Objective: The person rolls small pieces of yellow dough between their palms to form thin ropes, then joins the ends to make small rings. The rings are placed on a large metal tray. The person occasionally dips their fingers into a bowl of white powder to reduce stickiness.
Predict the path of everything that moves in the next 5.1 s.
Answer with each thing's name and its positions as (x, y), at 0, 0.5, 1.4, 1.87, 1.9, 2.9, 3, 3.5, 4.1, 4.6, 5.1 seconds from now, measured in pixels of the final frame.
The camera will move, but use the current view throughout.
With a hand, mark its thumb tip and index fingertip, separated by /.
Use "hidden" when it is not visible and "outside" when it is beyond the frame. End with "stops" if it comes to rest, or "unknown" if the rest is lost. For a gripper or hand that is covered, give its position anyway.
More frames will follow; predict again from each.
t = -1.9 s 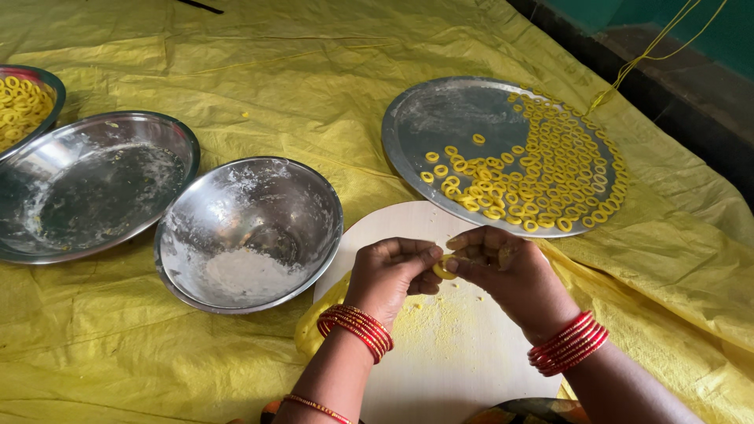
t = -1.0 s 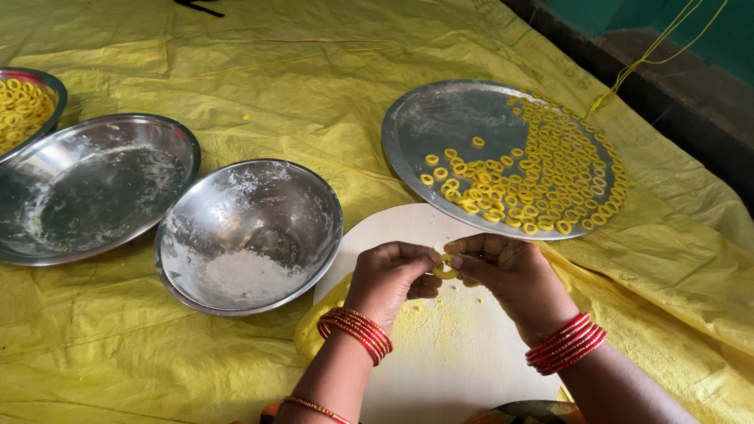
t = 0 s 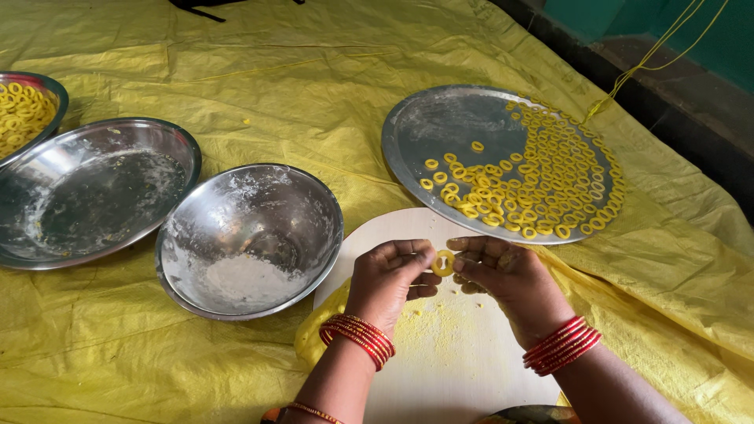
left hand: (429, 253)/(429, 250) (436, 257)/(432, 250) (346, 207)/(324, 204) (283, 209)/(254, 214) (283, 209)/(254, 214) (279, 202)/(255, 210) (279, 202)/(257, 210) (282, 206)/(264, 210) (368, 247)/(397, 245) (414, 273)/(430, 269) (470, 306)/(471, 304)
right hand: (460, 263)/(450, 248) (452, 270)/(444, 260) (481, 173)/(483, 153) (339, 241)/(340, 227) (338, 239)/(340, 224) (302, 244)/(286, 224) (293, 260)/(274, 244) (332, 238)/(341, 243) (420, 333)/(414, 319) (436, 309)/(422, 281) (484, 255)/(465, 266)

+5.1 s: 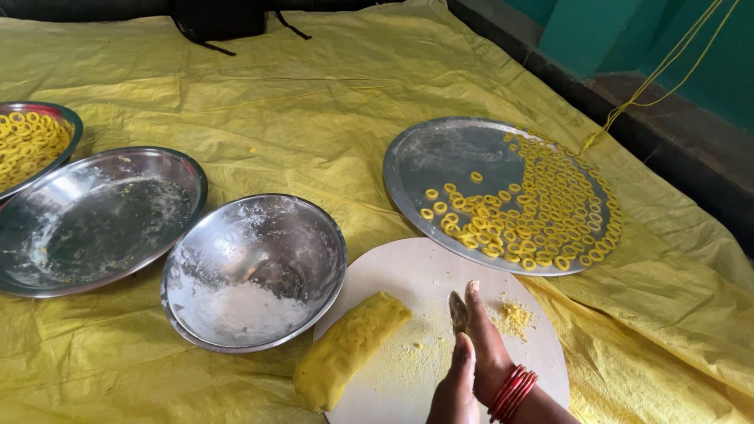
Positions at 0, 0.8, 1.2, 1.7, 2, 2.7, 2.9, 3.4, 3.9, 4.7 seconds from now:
left hand: (464, 339)/(466, 335) (363, 308)/(409, 313) (411, 303)/(434, 313) (499, 329)/(484, 308) (418, 293)/(434, 305) (436, 302)/(444, 300) (437, 311)/(438, 299) (431, 310)/(425, 326) (407, 333)/(411, 312) (409, 319)/(422, 360)
right hand: (477, 288)/(459, 297) (433, 358)/(412, 353) (450, 317)/(438, 314) (488, 280)/(459, 285) (447, 328)/(422, 337) (433, 313)/(448, 278) (434, 323)/(405, 325) (437, 360)/(413, 362) (446, 377)/(431, 369) (448, 372)/(427, 369)

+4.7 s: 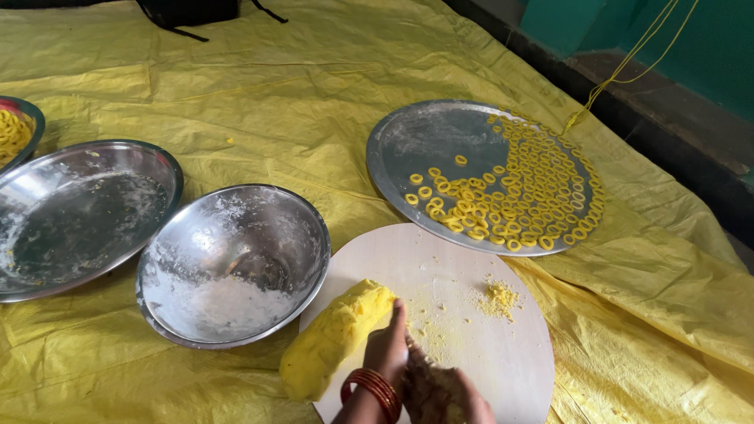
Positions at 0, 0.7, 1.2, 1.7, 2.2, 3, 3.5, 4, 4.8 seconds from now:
left hand: (394, 307)/(408, 346) (432, 317)/(439, 321) (411, 312)/(416, 324) (405, 314)/(393, 311) (415, 304)/(407, 290) (412, 298)/(393, 282) (411, 293)/(388, 274) (482, 326)/(441, 293) (463, 304)/(451, 294)
right hand: (433, 357)/(413, 354) (433, 320)/(432, 294) (426, 323)/(411, 319) (424, 303)/(420, 306) (430, 291)/(436, 327) (428, 296)/(445, 332) (430, 324)/(406, 297) (473, 315)/(431, 295) (440, 286)/(447, 264)

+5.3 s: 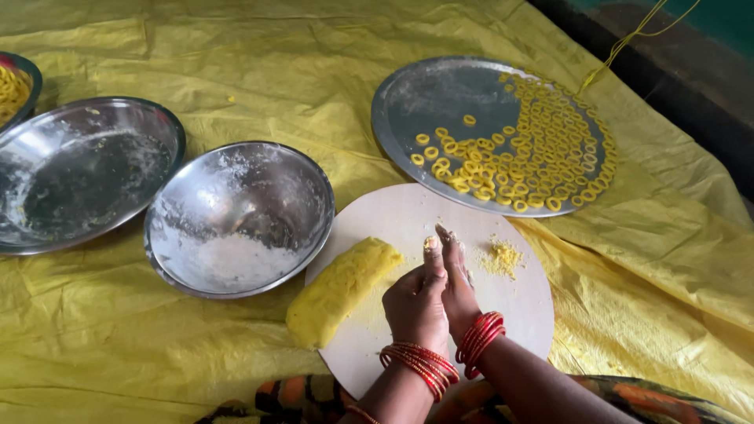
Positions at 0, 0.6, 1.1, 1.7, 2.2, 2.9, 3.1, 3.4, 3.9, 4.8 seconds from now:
left hand: (438, 264)/(450, 285) (402, 250)/(429, 241) (446, 254)/(446, 245) (376, 240)/(402, 238) (416, 261)/(413, 252) (386, 251)/(410, 282) (399, 250)/(419, 282) (430, 257)/(439, 254) (396, 253)/(412, 279) (439, 273)/(436, 247)
right hand: (434, 261)/(440, 234) (425, 264)/(426, 247) (469, 232)/(444, 233) (420, 294)/(397, 279) (459, 249)/(421, 238) (442, 264)/(413, 264) (422, 275)/(409, 279) (445, 261)/(430, 258) (411, 303)/(400, 295) (472, 239)/(432, 249)

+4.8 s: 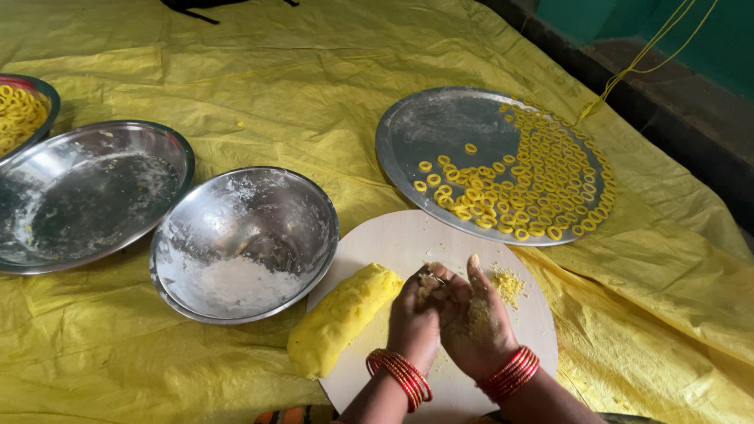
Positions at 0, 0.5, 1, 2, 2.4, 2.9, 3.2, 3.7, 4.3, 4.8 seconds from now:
left hand: (438, 292)/(435, 266) (388, 262)/(411, 301) (418, 278)/(433, 285) (427, 276)/(429, 278) (430, 273)/(426, 272) (431, 275)/(429, 270) (433, 275)/(429, 275) (434, 292)/(424, 305) (415, 311)/(402, 313) (363, 327)/(361, 267)
right hand: (471, 259)/(431, 267) (455, 281)/(414, 280) (487, 270)/(456, 264) (470, 258)/(474, 232) (478, 256)/(474, 228) (474, 261)/(473, 229) (470, 258)/(463, 226) (428, 283)/(417, 280) (439, 295)/(421, 286) (408, 382)/(407, 350)

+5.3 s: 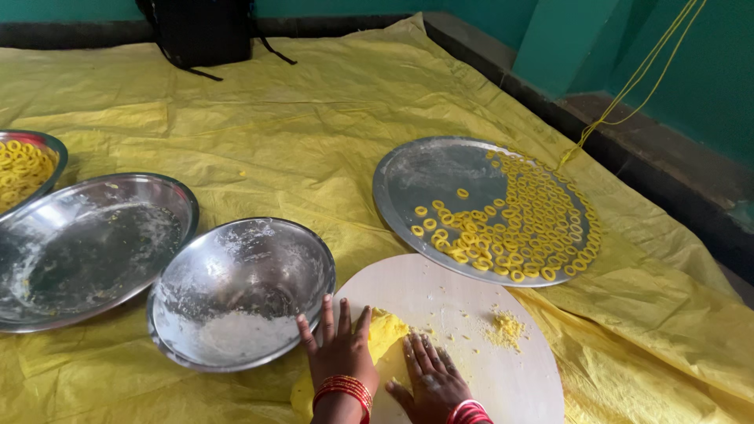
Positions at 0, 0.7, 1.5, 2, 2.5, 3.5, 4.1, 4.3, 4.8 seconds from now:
large yellow dough log: (349, 357) (343, 338) (348, 352) (356, 339) (363, 343) (345, 349) (340, 359) (342, 355) (341, 353)
left hand: (356, 353)/(364, 307) (357, 347)/(355, 295) (376, 388)/(362, 308) (367, 364)/(336, 292) (370, 373)/(355, 296) (398, 383)/(377, 357) (397, 383)/(379, 366) (397, 383)/(376, 363) (388, 389)/(380, 382)
right hand: (387, 387)/(409, 339) (382, 413)/(397, 365) outside/(371, 404) outside/(364, 400) (408, 405)/(392, 374) (408, 382)/(415, 331) (416, 375)/(413, 333) (430, 420)/(415, 378) (403, 390)/(392, 346)

